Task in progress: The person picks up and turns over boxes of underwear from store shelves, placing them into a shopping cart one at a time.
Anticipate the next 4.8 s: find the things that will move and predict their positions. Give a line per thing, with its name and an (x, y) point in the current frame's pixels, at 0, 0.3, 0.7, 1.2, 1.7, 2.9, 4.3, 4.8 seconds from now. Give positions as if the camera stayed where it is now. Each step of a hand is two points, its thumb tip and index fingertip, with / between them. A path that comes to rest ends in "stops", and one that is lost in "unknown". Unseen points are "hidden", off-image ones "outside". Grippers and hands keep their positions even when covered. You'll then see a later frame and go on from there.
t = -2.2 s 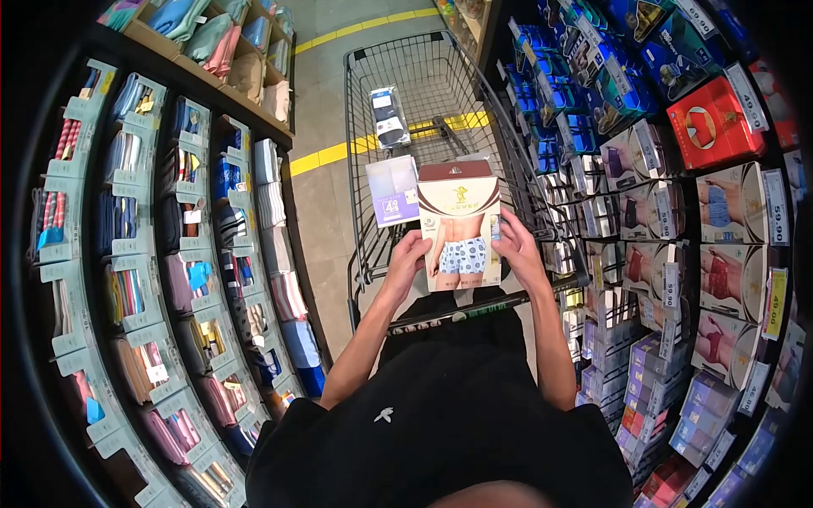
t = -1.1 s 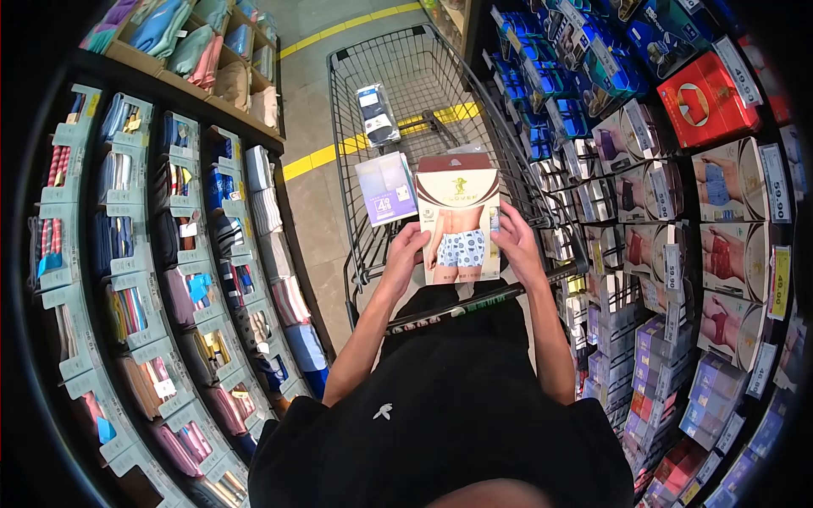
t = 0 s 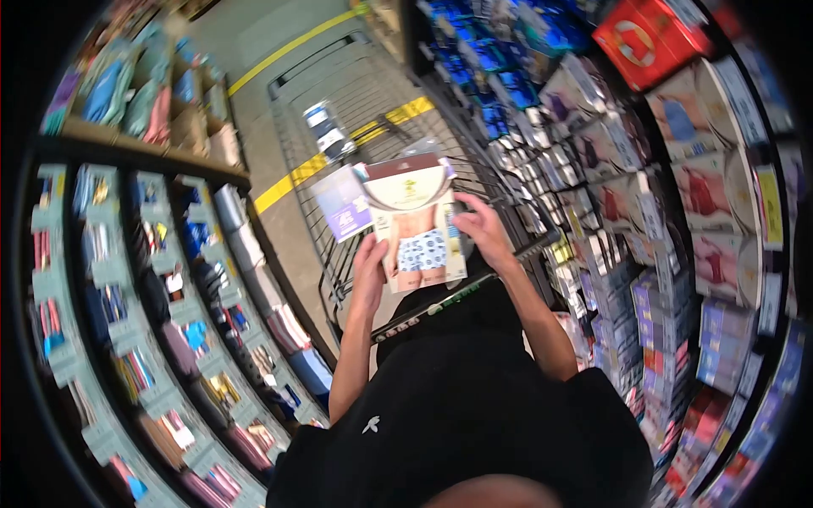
cream box of blue patterned boxer shorts: (414, 225) (423, 221) (437, 205) (466, 213) (559, 197) (572, 197) (554, 188) (552, 184)
left hand: (384, 241)/(390, 229) (391, 238)/(394, 224) (390, 228)/(398, 209) (396, 234)/(400, 203) (481, 241)/(484, 221) (484, 252)/(490, 223) unknown
right hand: (454, 221)/(451, 198) (458, 221)/(456, 193) (479, 223)/(483, 180) (511, 229)/(518, 182) (594, 236)/(607, 202) (605, 242)/(627, 209) (590, 225)/(605, 197) (587, 220)/(597, 193)

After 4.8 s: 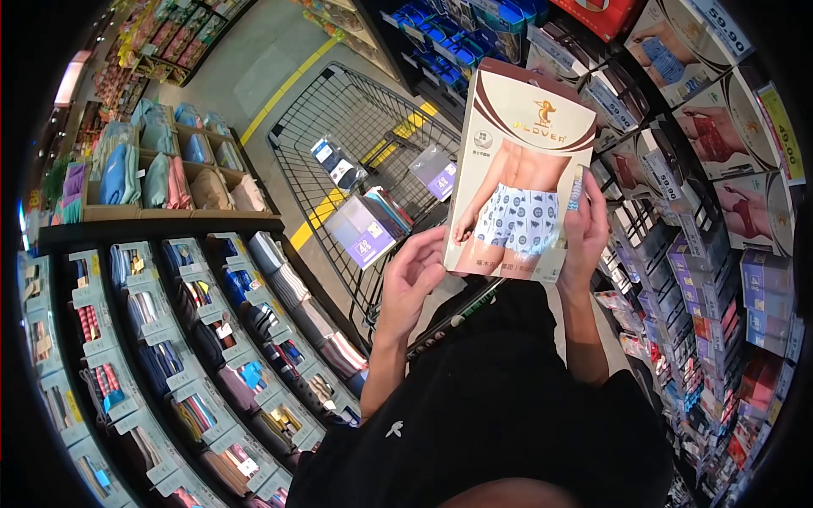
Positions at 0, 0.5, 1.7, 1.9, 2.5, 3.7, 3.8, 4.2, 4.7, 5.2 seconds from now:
cream box of blue patterned boxer shorts: (522, 178) (517, 181) (449, 181) (433, 178) (373, 190) (394, 193) (398, 193) stops
left hand: (444, 264)/(444, 227) (442, 263)/(444, 228) (419, 262)/(409, 236) (412, 259)/(403, 232) (388, 255)/(373, 235) (306, 218)/(305, 224) (311, 216)/(312, 222) stops
right hand: (570, 208)/(583, 171) (564, 210)/(578, 171) (494, 202)/(506, 158) (474, 182)/(485, 131) (388, 151)/(365, 116) (384, 182)/(383, 175) (387, 181)/(386, 175) (393, 178)/(385, 183) stops

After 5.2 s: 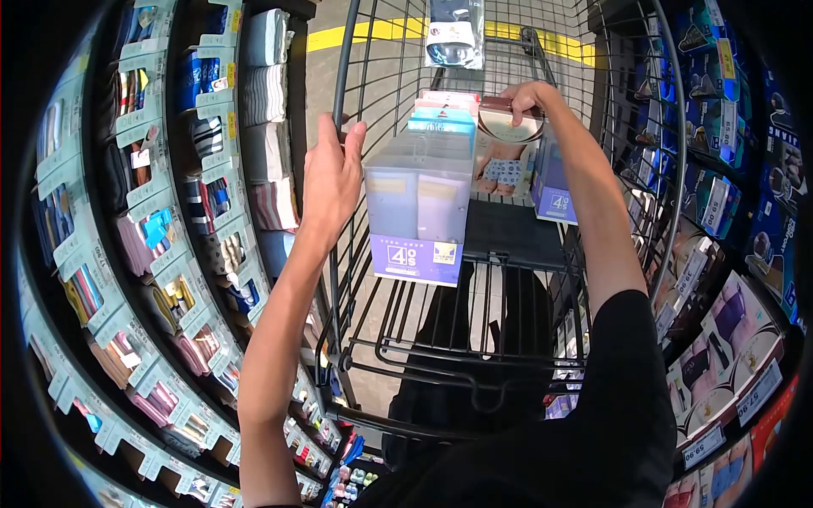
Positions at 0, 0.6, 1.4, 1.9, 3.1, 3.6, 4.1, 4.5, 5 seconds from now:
cream box of blue patterned boxer shorts: (507, 152) (506, 149) (505, 149) (514, 189) stops
cream box of red boxer briefs: hidden hidden hidden hidden hidden hidden (641, 448) (652, 437) (621, 444)
left hand: (360, 127)/(347, 135) (362, 126)/(350, 131) (364, 125)/(346, 132) (360, 128)/(340, 138) outside/(594, 501) (584, 489)/(589, 479) (567, 466)/(584, 458) (547, 463)/(572, 456) (536, 467)/(561, 456)
right hand: (518, 129)/(499, 114) (513, 120)/(503, 97) (531, 126)/(513, 89) (591, 213)/(576, 172) outside (590, 498)/(600, 494) (638, 447)/(643, 453) (640, 449)/(646, 451) (611, 459)/(631, 450)

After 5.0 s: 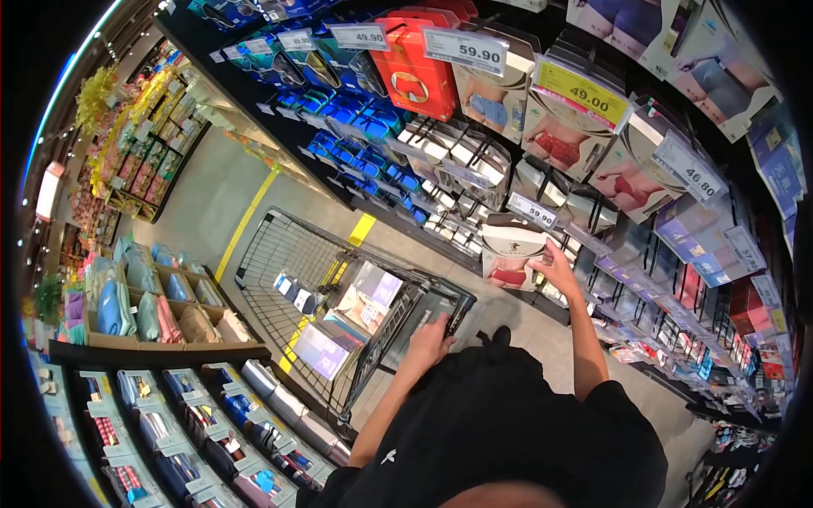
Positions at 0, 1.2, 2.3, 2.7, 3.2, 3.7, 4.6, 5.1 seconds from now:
cream box of red boxer briefs: (513, 255) (375, 333) (299, 292) (319, 296) (332, 300) (338, 302) (347, 303) (349, 304)
left hand: (453, 340)/(445, 318) (332, 332)/(323, 323) (286, 302)/(273, 290) (310, 295)/(305, 287) (318, 297)/(319, 290) (325, 300)/(330, 293) (338, 302)/(342, 297) (340, 305)/(338, 298)
right hand: (531, 262)/(540, 238) (391, 309)/(382, 289) (415, 267)/(418, 248) (437, 275)/(449, 280) (438, 271)/(448, 278) (443, 271)/(455, 279) (451, 271)/(461, 282) (453, 272)/(465, 280)

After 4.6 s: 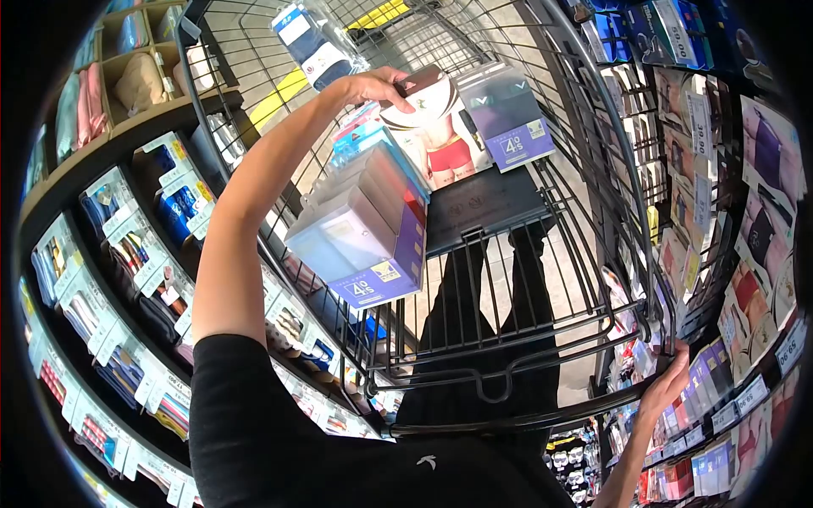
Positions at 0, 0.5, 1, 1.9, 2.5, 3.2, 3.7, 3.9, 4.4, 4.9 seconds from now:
cream box of navy boxer briefs: hidden hidden hidden hidden hidden hidden hidden hidden (775, 273) (770, 331)
left hand: (414, 113)/(421, 97) (411, 113)/(406, 89) (409, 111)/(403, 81) (360, 267)/(358, 234) (629, 451)/(649, 439) (631, 446)/(632, 420) (617, 448)/(632, 424) (618, 448)/(633, 427) stops
right hand: (687, 353)/(670, 344) (686, 353)/(672, 341) (687, 354)/(670, 343) (685, 350)/(678, 344) (710, 371)/(695, 349) (710, 345)/(705, 325) (748, 311)/(743, 294) (762, 321)/(773, 325) (766, 294)/(774, 288) (759, 343)/(766, 335)

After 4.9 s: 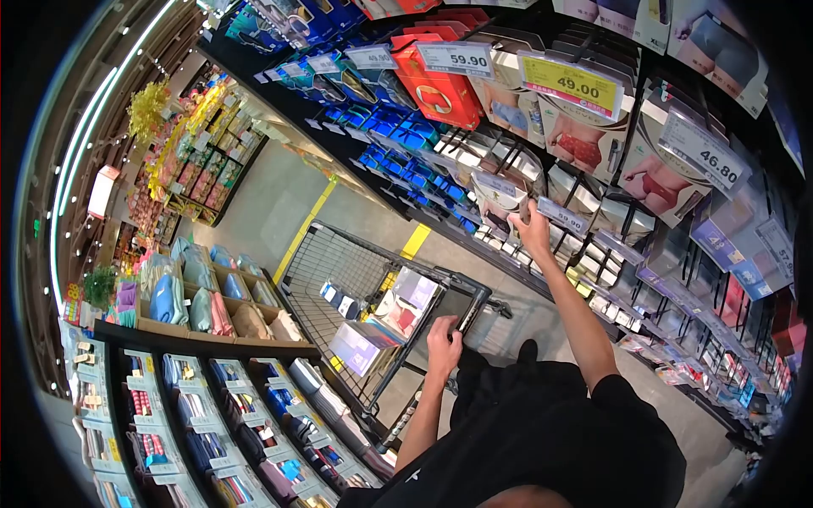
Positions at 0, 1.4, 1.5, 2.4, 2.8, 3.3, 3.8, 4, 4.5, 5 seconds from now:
cream box of navy boxer briefs: (499, 207) (462, 283) (462, 290) (443, 324) (446, 325) (434, 334) (382, 325) (341, 303) (363, 288) (382, 309)
left hand: (455, 331)/(456, 318) (441, 334)/(441, 324) (438, 335)/(438, 325) (390, 306)/(393, 295) (421, 310)/(409, 291) (407, 338)/(398, 315) (350, 328)/(340, 311) (317, 309)/(307, 298) (348, 291)/(339, 284) (366, 307)/(367, 299)
right hand: (511, 216)/(525, 205) (505, 267)/(494, 256) (503, 271)/(491, 265) (468, 309)/(459, 296) (471, 315)/(463, 308) (453, 323)/(448, 318) (424, 300)/(420, 291) (456, 269)/(459, 260) (448, 274)/(460, 267) (457, 277)/(467, 274)

